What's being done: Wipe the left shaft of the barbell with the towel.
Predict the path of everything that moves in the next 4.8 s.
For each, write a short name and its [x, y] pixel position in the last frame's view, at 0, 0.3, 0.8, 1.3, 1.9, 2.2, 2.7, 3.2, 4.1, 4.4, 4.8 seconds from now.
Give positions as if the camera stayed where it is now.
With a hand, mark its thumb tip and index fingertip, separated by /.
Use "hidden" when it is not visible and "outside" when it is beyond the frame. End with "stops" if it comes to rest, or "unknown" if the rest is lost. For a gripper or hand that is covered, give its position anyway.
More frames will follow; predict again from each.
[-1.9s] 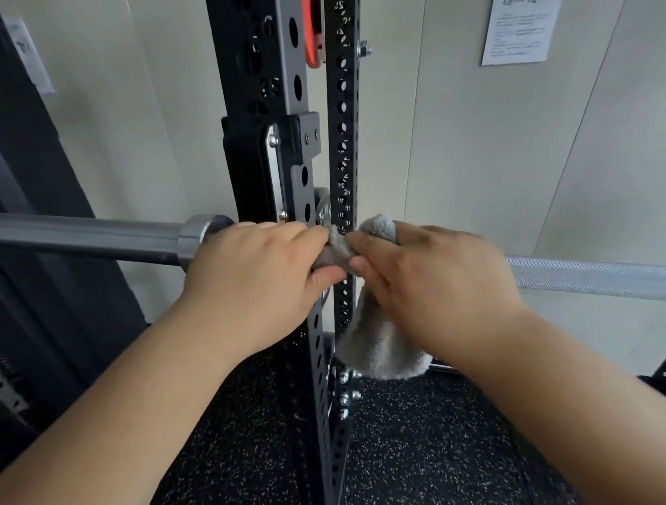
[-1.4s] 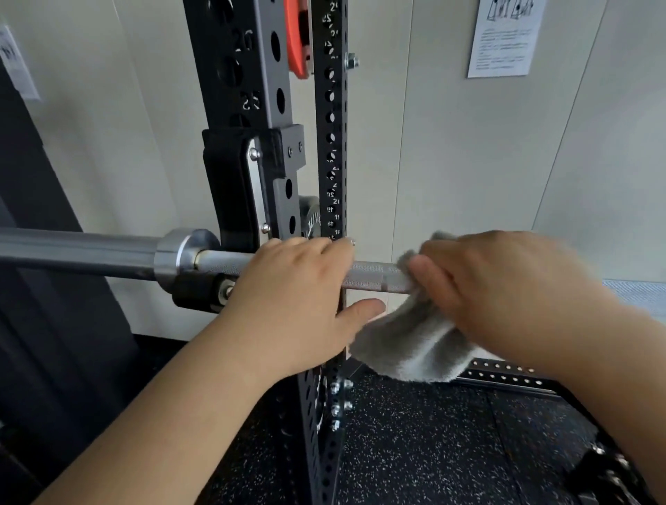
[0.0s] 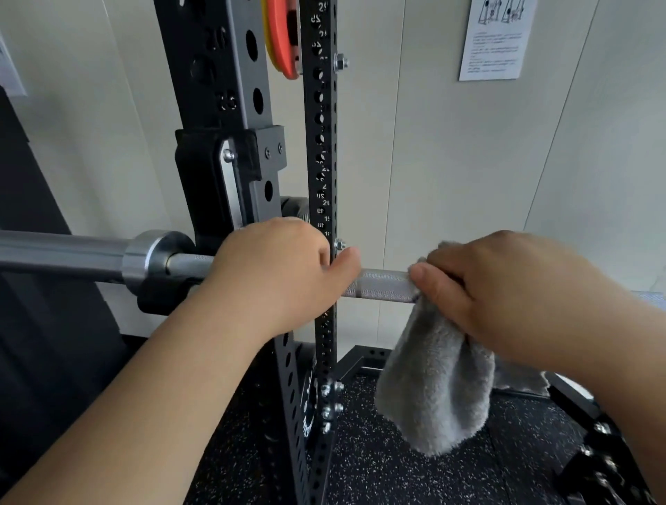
gray towel: [439, 354] [406, 328] [440, 346] [400, 353] [418, 331] [426, 359] [398, 337] [470, 349] [506, 361] [504, 345] [504, 345]
silver barbell: [369, 283] [367, 285] [371, 283] [375, 283] [386, 288] [377, 285] [374, 286] [395, 289] [429, 288] [438, 291] [448, 292]
left hand: [350, 238]/[305, 275] [333, 240]/[304, 282] [331, 247]/[305, 287] [339, 238]/[310, 281] [330, 249]/[320, 287] [342, 250]/[317, 292] [339, 238]/[315, 285] [353, 249]/[321, 291] [373, 243]/[355, 282] [366, 249]/[360, 286] [406, 241]/[366, 285]
right hand: [417, 260]/[442, 286] [395, 268]/[423, 288] [416, 273]/[443, 292] [372, 276]/[382, 285] [434, 261]/[447, 292] [392, 266]/[408, 282] [395, 261]/[413, 281] [466, 254]/[476, 290] [483, 269]/[495, 298] [509, 263]/[531, 298] [514, 268]/[536, 300]

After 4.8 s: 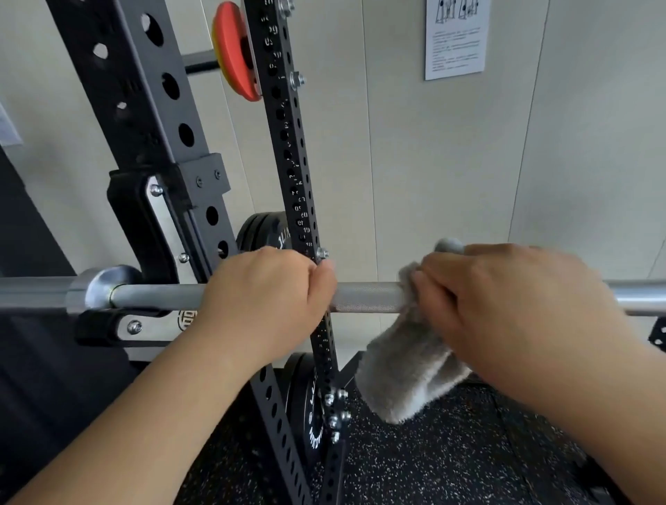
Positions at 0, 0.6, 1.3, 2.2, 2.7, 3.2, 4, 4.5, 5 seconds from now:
gray towel: [411, 344] [391, 377] [439, 370] [437, 381] [415, 361] [424, 340] [383, 366] [427, 355] [516, 353]
silver barbell: [359, 297] [348, 296] [358, 296] [371, 297] [367, 297] [365, 296] [348, 296] [372, 296] [431, 298]
left hand: [318, 252]/[290, 297] [300, 263]/[295, 293] [330, 260]/[300, 303] [315, 265]/[307, 297] [326, 267]/[303, 309] [328, 251]/[301, 295] [324, 256]/[307, 297] [339, 264]/[308, 310] [396, 267]/[377, 303]
right hand: [412, 269]/[443, 296] [348, 302]/[350, 294] [410, 272]/[439, 297] [396, 286]/[423, 298] [402, 297]/[412, 290] [415, 309]/[406, 281] [352, 306]/[359, 287] [419, 294]/[413, 285] [511, 292]/[511, 300]

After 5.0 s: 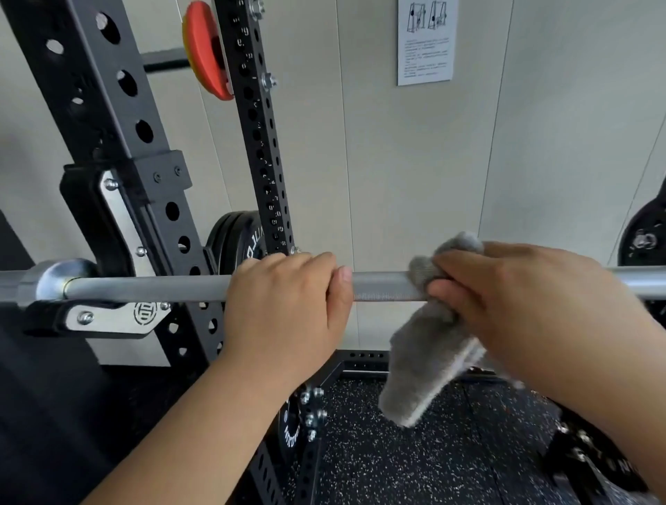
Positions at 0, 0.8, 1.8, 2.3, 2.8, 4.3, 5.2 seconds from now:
gray towel: [437, 333] [433, 325] [494, 350] [478, 328] [450, 317] [464, 332] [500, 340]
silver barbell: [369, 286] [383, 285] [410, 284] [406, 283] [395, 285] [399, 286] [405, 283]
left hand: [337, 258]/[322, 292] [337, 242]/[307, 282] [369, 242]/[329, 292] [374, 274]/[339, 282] [376, 257]/[330, 302] [350, 253]/[328, 295] [402, 287]/[337, 288]
right hand: [431, 278]/[439, 288] [444, 268]/[440, 280] [495, 270]/[494, 270] [490, 328]/[460, 264] [472, 316]/[434, 268] [474, 282]/[464, 258] [513, 279]/[513, 261]

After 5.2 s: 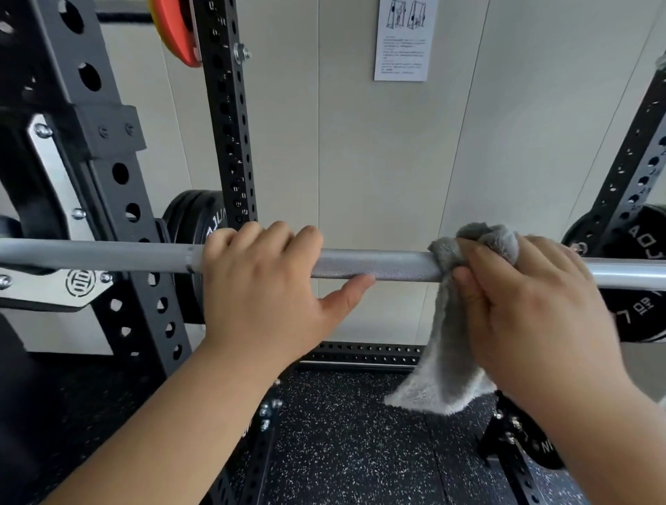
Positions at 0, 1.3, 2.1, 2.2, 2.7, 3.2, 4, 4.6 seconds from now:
gray towel: [455, 323] [435, 329] [492, 316] [566, 313] outside outside outside outside
silver barbell: [369, 264] [372, 266] [450, 270] [467, 270] outside outside outside outside
left hand: [365, 267]/[300, 267] [331, 242]/[300, 264] [381, 253]/[362, 267] [402, 254]/[380, 268] [599, 267]/[543, 275] outside outside outside
right hand: [471, 264]/[471, 248] [447, 252]/[455, 262] [550, 259]/[525, 254] [609, 255]/[572, 261] outside outside outside outside

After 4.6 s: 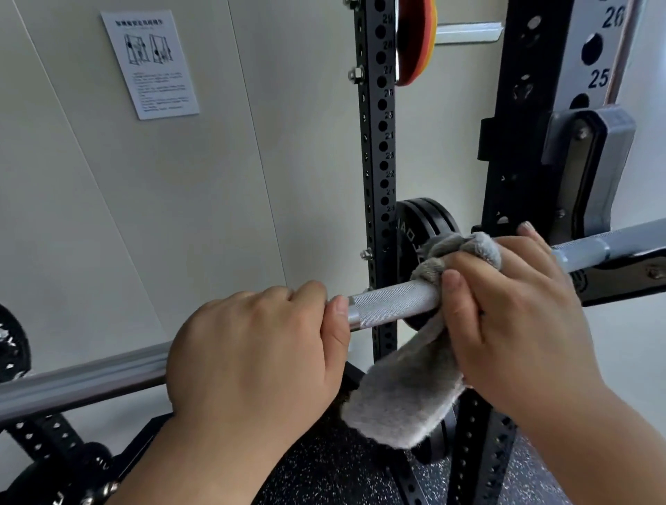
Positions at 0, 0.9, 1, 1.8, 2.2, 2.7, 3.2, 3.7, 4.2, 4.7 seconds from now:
gray towel: [424, 344] [427, 289] [403, 286] [418, 337] [421, 334] [446, 343] [406, 322] [414, 376] [465, 401] [448, 327]
silver barbell: [364, 309] [367, 308] [352, 310] [365, 310] [366, 308] [377, 307] [351, 312] [361, 312] [364, 309] [371, 307]
left hand: [325, 284]/[300, 339] [340, 302]/[304, 319] [340, 296]/[306, 326] [335, 298]/[307, 323] [329, 297]/[306, 314] [330, 268]/[300, 330] [343, 301]/[310, 322] [338, 260]/[296, 319] [350, 312]/[317, 316] [344, 266]/[302, 319]
right hand: [451, 269]/[438, 273] [409, 299]/[392, 270] [391, 315]/[373, 283] [415, 298]/[399, 272] [425, 299]/[407, 273] [464, 279]/[451, 257] [399, 329]/[378, 309] [412, 327]/[391, 297] [453, 300]/[439, 264] [441, 310]/[409, 308]

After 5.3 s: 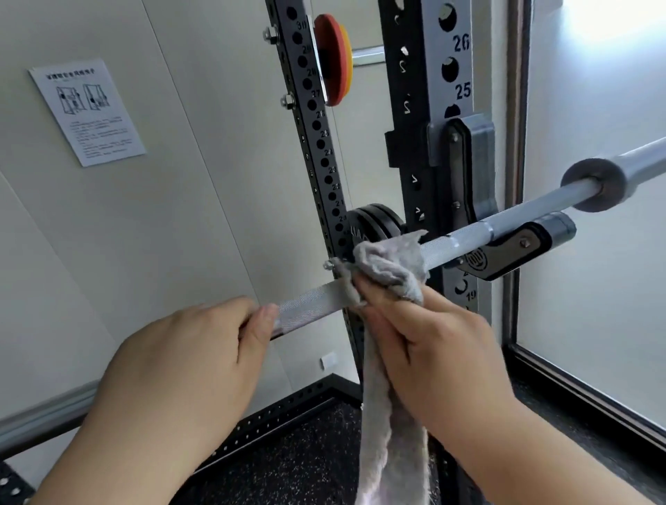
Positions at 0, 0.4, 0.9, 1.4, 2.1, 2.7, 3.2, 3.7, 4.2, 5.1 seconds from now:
gray towel: [387, 349] [414, 341] [434, 331] [412, 280] [449, 283] [432, 321] [455, 310] [418, 279] [448, 306] [435, 286]
silver barbell: [307, 307] [324, 298] [331, 296] [351, 289] [361, 283] [360, 279] [356, 285] [362, 280] [367, 278] [367, 278]
left hand: [259, 290]/[248, 337] [295, 286]/[279, 331] [296, 268]/[273, 320] [367, 285]/[314, 313] [363, 274]/[315, 312] [371, 266]/[312, 315] [391, 290]/[324, 299] [405, 282]/[330, 313] [408, 284]/[322, 306] [413, 295]/[325, 310]
right hand: [369, 306]/[348, 276] [395, 283]/[379, 257] [428, 266]/[411, 240] [405, 285]/[382, 280] [435, 262]/[414, 241] [416, 279]/[398, 253] [450, 258]/[437, 232] [411, 291]/[394, 264] [440, 269]/[426, 249] [423, 291]/[408, 274]

